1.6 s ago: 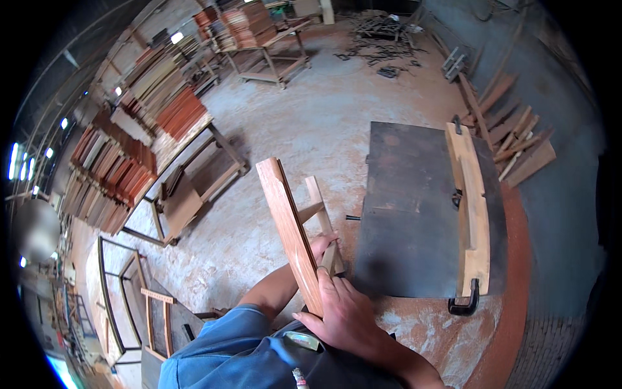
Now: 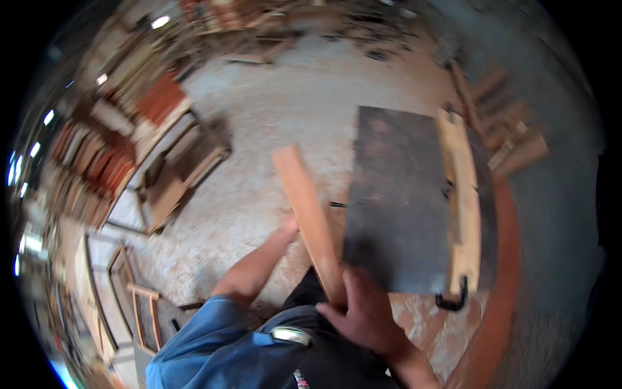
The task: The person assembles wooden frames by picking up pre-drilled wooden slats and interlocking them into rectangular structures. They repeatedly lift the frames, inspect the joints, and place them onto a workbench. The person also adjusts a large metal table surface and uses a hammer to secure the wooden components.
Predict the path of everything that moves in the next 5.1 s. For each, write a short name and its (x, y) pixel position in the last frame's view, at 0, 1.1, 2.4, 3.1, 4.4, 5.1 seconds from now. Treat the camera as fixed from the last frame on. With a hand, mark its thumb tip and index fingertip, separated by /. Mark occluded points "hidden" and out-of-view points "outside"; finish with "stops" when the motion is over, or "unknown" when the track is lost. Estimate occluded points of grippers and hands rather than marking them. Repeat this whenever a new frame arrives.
wooden frame with pale yellow crossbars: (309, 226) (385, 254) (392, 214) (392, 184) (394, 143) (402, 130)
left hand: (308, 217)/(310, 217) (323, 249)/(319, 254) (327, 204)/(323, 211) (330, 173)/(325, 179) (342, 136)/(336, 145) (322, 180)/(325, 187)
right hand: (321, 306)/(342, 266) (402, 259)/(409, 272) (408, 213)/(413, 227) (407, 180)/(412, 192) (401, 148)/(409, 154) (382, 161)/(386, 166)

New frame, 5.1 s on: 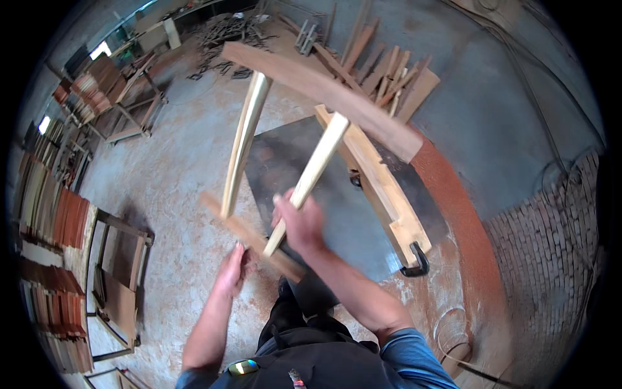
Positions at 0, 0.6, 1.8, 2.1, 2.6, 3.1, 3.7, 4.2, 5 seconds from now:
wooden frame with pale yellow crossbars: (279, 160) (309, 270) (325, 268) (325, 263) (327, 264) (322, 263) (326, 260) (322, 250) (314, 233)
left hand: (235, 240)/(241, 241) (240, 298)/(253, 305) (266, 294)/(281, 301) (264, 293)/(276, 301) (265, 292)/(276, 297) (268, 290)/(280, 297) (264, 288)/(274, 298) (259, 277)/(269, 287) (250, 258)/(260, 270)
right hand: (275, 201)/(281, 202) (310, 293)/(305, 307) (354, 258)/(362, 265) (350, 254)/(357, 260) (351, 251)/(359, 258) (353, 249)/(360, 258) (350, 249)/(359, 258) (344, 240)/(353, 248) (334, 223)/(343, 230)

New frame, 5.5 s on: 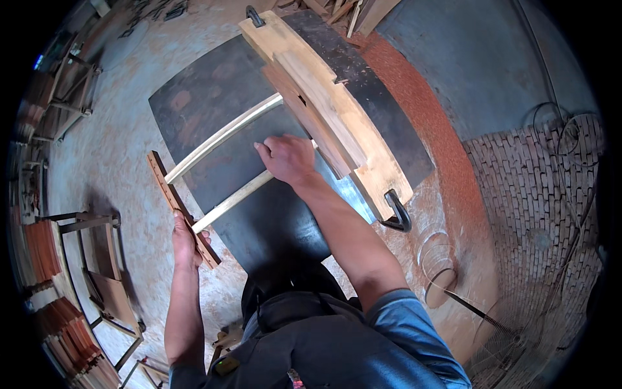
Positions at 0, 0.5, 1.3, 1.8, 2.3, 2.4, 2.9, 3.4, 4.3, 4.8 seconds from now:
wooden frame with pale yellow crossbars: (240, 162) (226, 137) (210, 108) (197, 95) (154, 185) (155, 222) (200, 321) (215, 364) outside outside
left hand: (175, 210)/(193, 221) (161, 189)/(177, 199) (149, 158)/(162, 170) (144, 142)/(158, 153) (143, 247)/(160, 250) (166, 271)/(185, 274) (245, 320)/(257, 319) (265, 342)/(277, 344) outside outside
right hand: (260, 146)/(274, 152) (243, 124)/(257, 130) (225, 96)/(238, 101) (216, 85)/(231, 89) (162, 193)/(163, 189) (160, 229)/(162, 225) (199, 331)/(197, 328) (220, 373)/(217, 371) outside outside

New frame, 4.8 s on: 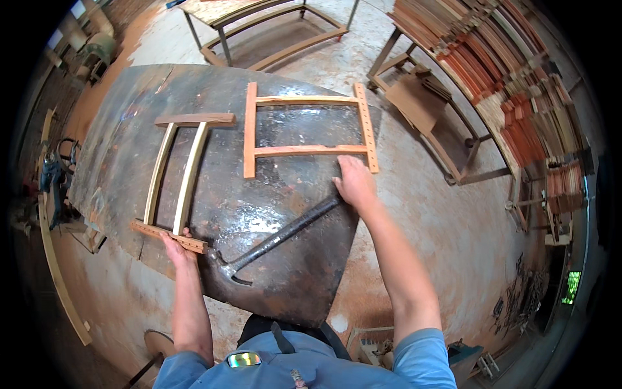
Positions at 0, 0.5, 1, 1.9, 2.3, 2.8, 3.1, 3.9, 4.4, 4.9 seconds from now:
wooden frame with orange-brown crossbars: (309, 126) (310, 128) (378, 197) (422, 370) outside outside (409, 388) outside (408, 384) (414, 378)
left hand: (159, 233)/(171, 230) (165, 231)/(179, 237) (254, 184)/(236, 143) (433, 328)/(423, 326) (435, 350)/(421, 350) (422, 351)/(409, 348) (421, 351)/(409, 348) (448, 345)/(459, 336) (426, 342)/(420, 339) (440, 347)/(437, 342)
right hand: (337, 179)/(342, 158) (325, 157)/(331, 152) (393, 227)/(402, 223) (394, 384)/(398, 386) outside outside outside outside outside outside

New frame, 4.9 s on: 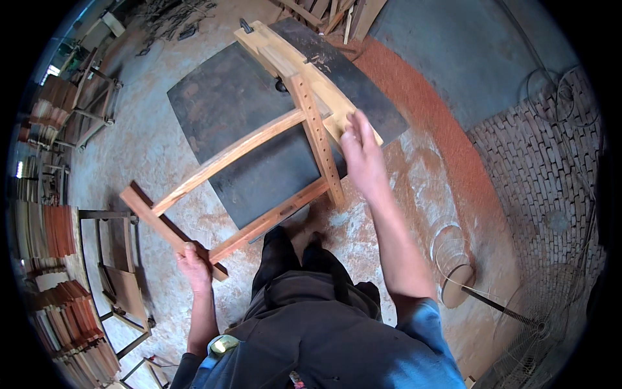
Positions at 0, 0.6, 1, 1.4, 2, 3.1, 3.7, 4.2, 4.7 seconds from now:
wooden frame with orange-brown crossbars: (251, 190) (256, 202) (270, 206) (273, 206) (281, 199) (230, 310) (242, 298) (253, 302) (259, 296)
left hand: (189, 243)/(190, 248) (198, 247)/(187, 230) (205, 250)/(209, 236) (216, 255)/(224, 255) (238, 247)/(242, 242) (234, 356)/(236, 346) outside outside outside
right hand: (340, 134)/(355, 113) (354, 194)/(354, 188) (356, 203)/(357, 200) (361, 201)/(361, 198) (367, 181)/(365, 190) (281, 260)/(303, 263) (264, 291)/(280, 276) (270, 290)/(295, 283) (285, 276)/(300, 273)

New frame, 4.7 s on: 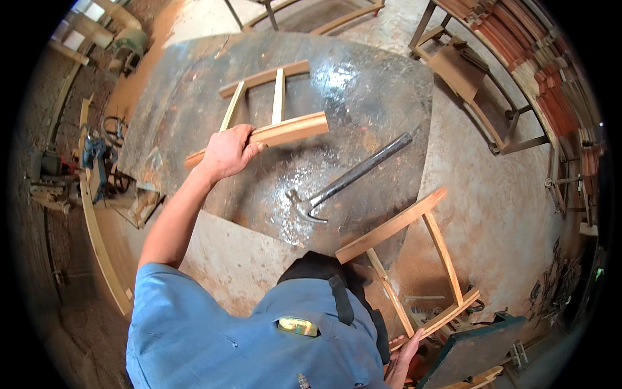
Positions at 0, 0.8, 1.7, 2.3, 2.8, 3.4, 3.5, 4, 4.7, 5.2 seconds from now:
wooden frame with pale yellow crossbars: (258, 107) (292, 68) (331, 74) (304, 104) (322, 111) (319, 108) (313, 109) (365, 124) stops
wooden frame with orange-brown crossbars: (416, 274) (418, 271) (423, 268) (422, 265) (431, 280) (429, 284) (426, 284) (431, 291) (450, 350) (450, 351)
left hand: (262, 146)/(250, 133) (201, 70)/(223, 79) (231, 58)/(258, 73) (239, 115)/(250, 117) (269, 119)/(272, 125) (265, 117)/(259, 130) (261, 118)/(251, 127) (405, 245)/(403, 237) (459, 312)/(451, 301) (464, 313)/(452, 305)
right hand: (423, 330)/(409, 331) (419, 329)/(407, 328) (419, 327)/(399, 329) (420, 327)/(406, 327) (424, 337)/(412, 334) (423, 342)/(409, 340) (421, 342)/(408, 340) (409, 344)/(397, 343) (419, 385)/(413, 386) (440, 361)/(433, 365)

